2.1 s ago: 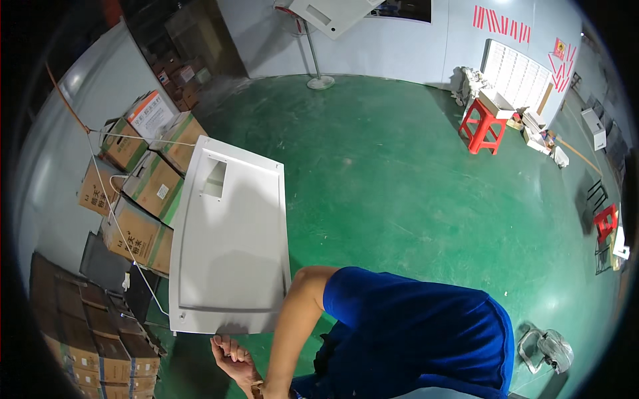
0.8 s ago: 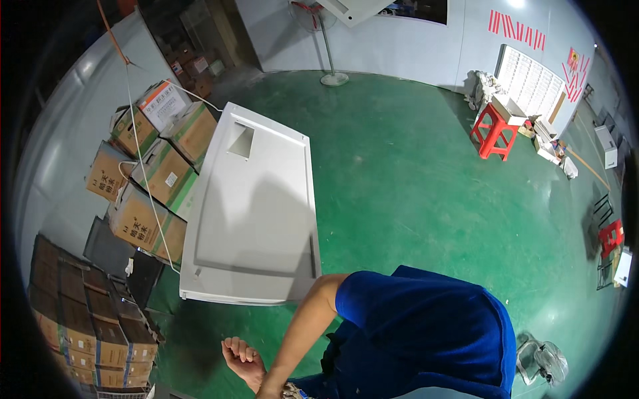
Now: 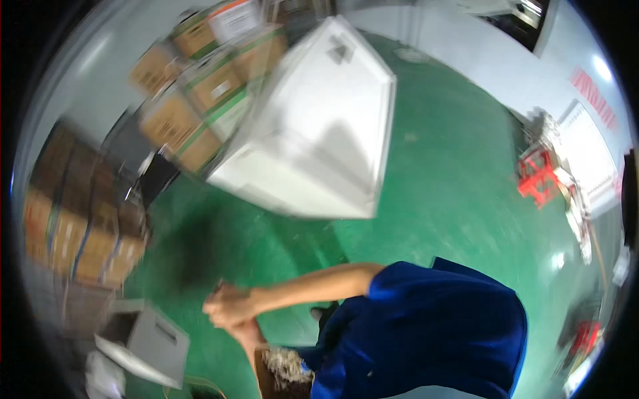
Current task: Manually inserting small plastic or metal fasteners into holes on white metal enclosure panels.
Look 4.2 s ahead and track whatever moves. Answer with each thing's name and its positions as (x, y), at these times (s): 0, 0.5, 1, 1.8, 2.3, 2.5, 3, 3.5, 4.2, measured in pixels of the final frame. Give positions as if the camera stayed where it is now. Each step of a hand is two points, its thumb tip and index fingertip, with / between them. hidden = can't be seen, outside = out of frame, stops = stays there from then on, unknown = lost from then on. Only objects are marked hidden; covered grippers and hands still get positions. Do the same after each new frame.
cardboard box of small plugs: (284, 370) (306, 368) (277, 388) outside outside outside outside outside outside
handful of small whitish plugs: hidden (236, 312) (213, 344) (220, 395) (225, 398) (226, 397) (215, 389) (207, 384) (205, 373)
small whitish plug: hidden hidden hidden hidden hidden hidden hidden (192, 384) (168, 308)
left hand: (231, 304)/(225, 294) (219, 311)/(219, 298) (196, 342)/(193, 332) outside/(205, 396) outside outside/(213, 398) (208, 395)/(200, 388) (199, 388)/(187, 378) (194, 375)/(186, 362)
right hand: (222, 325)/(223, 318) (227, 334)/(228, 320) (186, 360)/(188, 347) (157, 332)/(158, 332) (159, 341)/(159, 342) (157, 339)/(159, 340) (164, 364)/(165, 366) (191, 377)/(189, 376) (171, 310)/(171, 307)

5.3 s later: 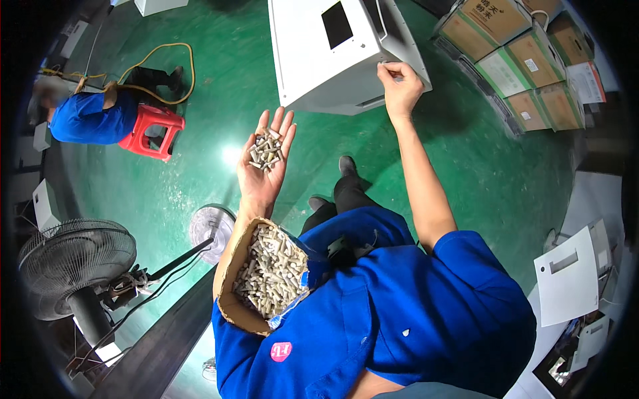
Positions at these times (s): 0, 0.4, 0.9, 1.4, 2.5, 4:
cardboard box of small plugs: (265, 275) (267, 274) (274, 270) (273, 272) (262, 270) (279, 259)
handful of small whitish plugs: (266, 151) (269, 150) (292, 149) (289, 156) (290, 153) (290, 135)
small whitish plug: (381, 63) (407, 64) hidden hidden hidden hidden
left hand: (253, 134)/(267, 111) (257, 133)/(271, 110) (281, 132)/(300, 109) (281, 137)/(302, 117) (281, 138)/(297, 116) (286, 129)/(300, 107)
right hand: (381, 66)/(386, 68) (407, 68)/(411, 69) (369, 113)/(373, 110) (300, 165)/(303, 161) (428, 130)/(433, 129) (290, 166)/(285, 160)

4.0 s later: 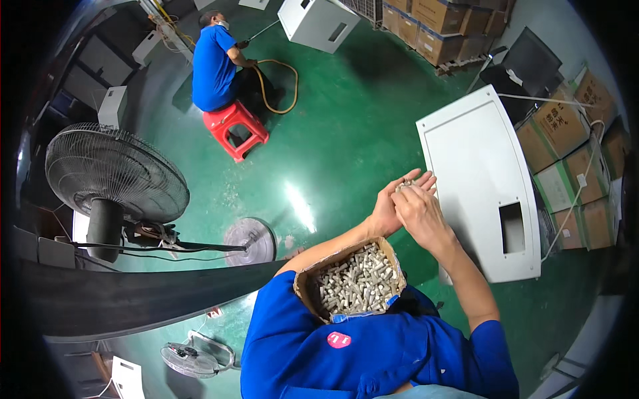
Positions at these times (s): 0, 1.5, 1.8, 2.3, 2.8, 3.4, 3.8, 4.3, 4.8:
cardboard box of small plugs: (351, 281) (347, 251) (354, 247) (372, 226) (375, 212) (379, 196) (379, 194) (378, 193) (375, 199)
handful of small whitish plugs: (405, 186) (384, 162) (398, 156) (421, 155) (425, 156) stops
left hand: (405, 179)/(420, 168) (383, 147)/(398, 138) (393, 142)/(405, 135) (417, 140)/(432, 139) unknown
right hand: (402, 207)/(401, 201) (396, 157)/(393, 152) (470, 92)/(468, 88) (564, 139)/(562, 139) (565, 177)/(563, 178) (572, 186)/(574, 186) (581, 185)/(581, 182) (583, 198)/(583, 190) (574, 207)/(573, 202)

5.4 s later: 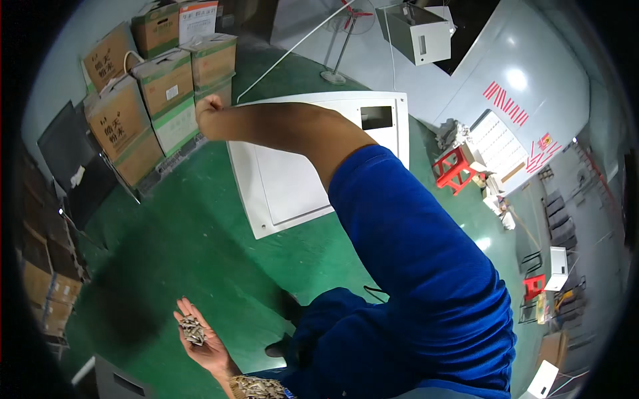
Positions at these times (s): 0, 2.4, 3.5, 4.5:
cardboard box of small plugs: (262, 389) (191, 304) (203, 313) (179, 322)
handful of small whitish plugs: (192, 330) (181, 203) (208, 218) (178, 236)
small whitish plug: hidden (180, 166) (262, 64) hidden
left hand: (178, 327)/(170, 309) (173, 196)/(183, 182) (202, 210)/(206, 199) (172, 228)/(175, 217)
right hand: (223, 121)/(221, 118) (190, 160)/(187, 158) (266, 59)/(265, 54) (247, 105)/(249, 90)

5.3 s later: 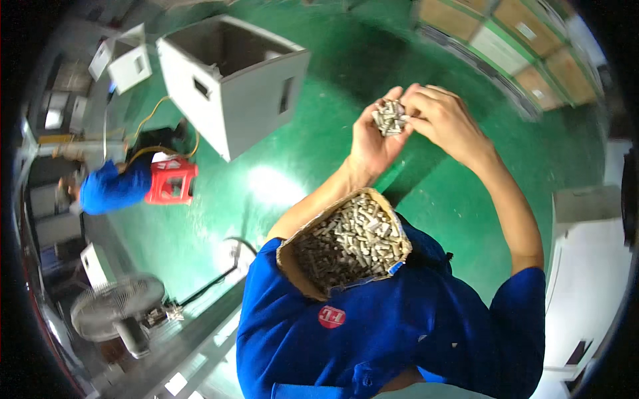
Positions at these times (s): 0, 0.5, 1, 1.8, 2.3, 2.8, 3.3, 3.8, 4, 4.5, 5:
cardboard box of small plugs: (345, 244) (306, 275) (261, 272) (245, 261) (283, 278) (318, 291) (321, 310) (328, 311) (330, 310) (306, 321) (292, 310)
handful of small whitish plugs: (389, 117) (291, 143) (248, 154) (247, 141) (273, 147) (295, 166) (295, 178) (298, 178) (297, 182) (272, 201) (262, 201)
small whitish plug: (403, 118) (288, 73) (299, 64) (316, 62) hidden hidden hidden hidden hidden hidden hidden
small whitish plug: hidden hidden hidden hidden hidden (286, 148) (368, 103) (370, 95) (375, 95) (384, 92) (434, 96)
left hand: (377, 101)/(395, 90) (277, 133)/(283, 118) (232, 143)/(240, 126) (231, 131)/(240, 108) (259, 134)/(270, 114) (284, 147)/(290, 133) (281, 167)/(284, 157) (281, 169)/(284, 159) (280, 173)/(283, 164) (259, 192)/(259, 182) (252, 191)/(251, 185)
right hand: (412, 119)/(418, 113) (291, 75)/(297, 73) (301, 67)/(304, 64) (317, 62)/(320, 61) (276, 153)/(273, 146) (301, 160)/(301, 155) (375, 109)/(376, 104) (375, 99)/(379, 95) (377, 99)/(383, 97) (387, 93)/(387, 89) (436, 98)/(437, 94)

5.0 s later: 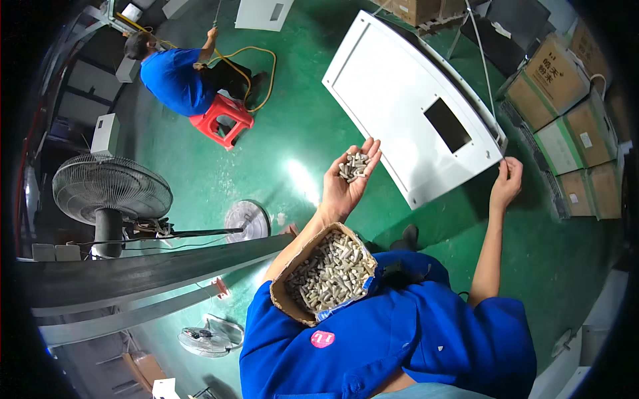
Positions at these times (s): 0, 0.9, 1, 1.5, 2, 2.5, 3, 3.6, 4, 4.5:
cardboard box of small plugs: (326, 274) (298, 273) (296, 274) (306, 275) (310, 276) (309, 274) (300, 268) (292, 265) (291, 263) (288, 261)
handful of small whitish plugs: (353, 166) (333, 169) (330, 169) (325, 171) (327, 169) (332, 173) (355, 172) (363, 176) (368, 179) (367, 181)
left hand: (347, 153)/(354, 147) (325, 154)/(335, 142) (323, 156)/(332, 145) (320, 156)/(326, 150) (320, 154)/(325, 146) (324, 155)/(333, 148) (352, 158)/(367, 146) (360, 160)/(385, 154) (366, 161)/(391, 156) (368, 164)/(386, 165)
right hand: (504, 160)/(505, 158) (542, 184)/(543, 182) (486, 162)/(487, 156) (333, 169)/(329, 166) (333, 161)/(335, 160) (332, 170)/(328, 164) (484, 120)/(489, 117) (521, 174)/(519, 173) (534, 184)/(531, 187) (541, 187)/(540, 189)

